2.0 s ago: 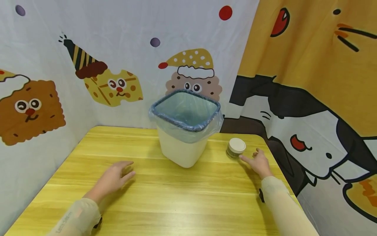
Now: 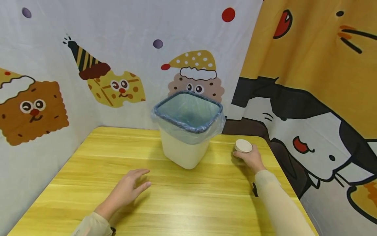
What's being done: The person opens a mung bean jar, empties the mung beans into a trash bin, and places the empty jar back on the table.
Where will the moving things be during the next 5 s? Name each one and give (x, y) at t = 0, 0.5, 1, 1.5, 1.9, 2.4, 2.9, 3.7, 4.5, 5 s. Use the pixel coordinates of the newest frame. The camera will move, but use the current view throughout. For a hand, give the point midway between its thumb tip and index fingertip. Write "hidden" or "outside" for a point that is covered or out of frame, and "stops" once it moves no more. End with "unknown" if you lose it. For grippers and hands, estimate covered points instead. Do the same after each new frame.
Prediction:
small clear mung bean jar: (242, 150) (251, 152) (255, 155) (250, 158) (241, 165) (222, 178) (198, 193) (192, 201) (191, 196) (192, 193)
round cream jar lid: (244, 146) (254, 148) (258, 150) (252, 153) (242, 160) (223, 170) (197, 184) (189, 194) (189, 189) (189, 186)
left hand: (150, 178) (149, 178) (150, 177) (151, 177) (154, 178) (167, 177) (187, 185) (197, 197) (196, 192) (198, 188)
right hand: (243, 149) (252, 150) (255, 152) (249, 158) (239, 166) (219, 178) (195, 196) (186, 207) (183, 199) (184, 196)

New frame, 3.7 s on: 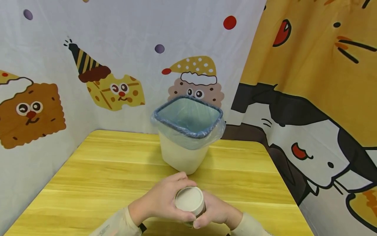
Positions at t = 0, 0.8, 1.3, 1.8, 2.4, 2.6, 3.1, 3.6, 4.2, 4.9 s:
small clear mung bean jar: (192, 207) (192, 202) (192, 199) (192, 206) (191, 205) (192, 201) stops
round cream jar lid: (190, 200) (189, 194) (190, 192) (191, 200) (189, 200) (189, 194) (191, 196) (192, 197) (187, 195) (190, 191)
left hand: (197, 203) (197, 198) (198, 194) (197, 203) (196, 201) (195, 196) (198, 197) (197, 198) (191, 195) (191, 191)
right hand: (187, 213) (183, 205) (184, 203) (188, 211) (185, 207) (184, 200) (186, 201) (186, 203) (186, 205) (189, 204)

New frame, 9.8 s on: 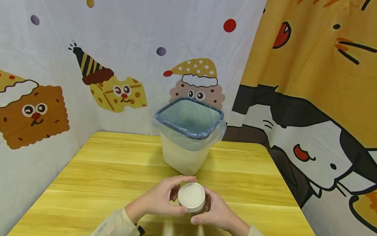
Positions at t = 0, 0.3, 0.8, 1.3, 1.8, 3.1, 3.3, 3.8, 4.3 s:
small clear mung bean jar: (193, 204) (193, 203) (194, 202) (193, 202) (196, 199) (236, 188) (243, 188) (254, 192) (256, 191)
round cream jar lid: (191, 196) (192, 195) (193, 193) (192, 194) (182, 182) (126, 173) (126, 172) hidden hidden
left hand: (193, 194) (194, 194) (195, 193) (194, 193) (184, 181) (127, 173) (126, 171) (152, 143) (178, 127)
right hand: (191, 201) (190, 200) (190, 199) (189, 201) (193, 200) (232, 185) (239, 186) (250, 190) (253, 189)

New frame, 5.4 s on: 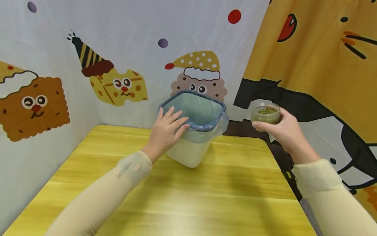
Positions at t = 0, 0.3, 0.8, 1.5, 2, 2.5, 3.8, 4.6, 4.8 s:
small clear mung bean jar: (266, 115) (263, 87) (237, 80) (231, 80) (221, 84) stops
right hand: (261, 117) (259, 89) (237, 82) (232, 82) (222, 87) (221, 86) stops

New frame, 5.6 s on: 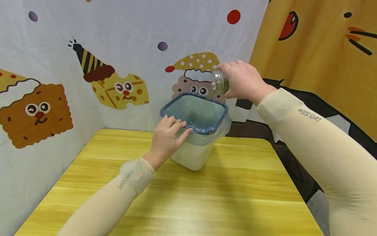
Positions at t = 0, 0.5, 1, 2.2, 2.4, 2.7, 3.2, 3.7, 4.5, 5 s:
small clear mung bean jar: (221, 81) (220, 80) (219, 81) (216, 83) (212, 85) (205, 91) (191, 116) (188, 118) (206, 92) (268, 72)
right hand: (222, 82) (221, 82) (220, 81) (217, 80) (213, 78) (205, 82) (188, 106) (185, 111) (206, 85) (269, 70)

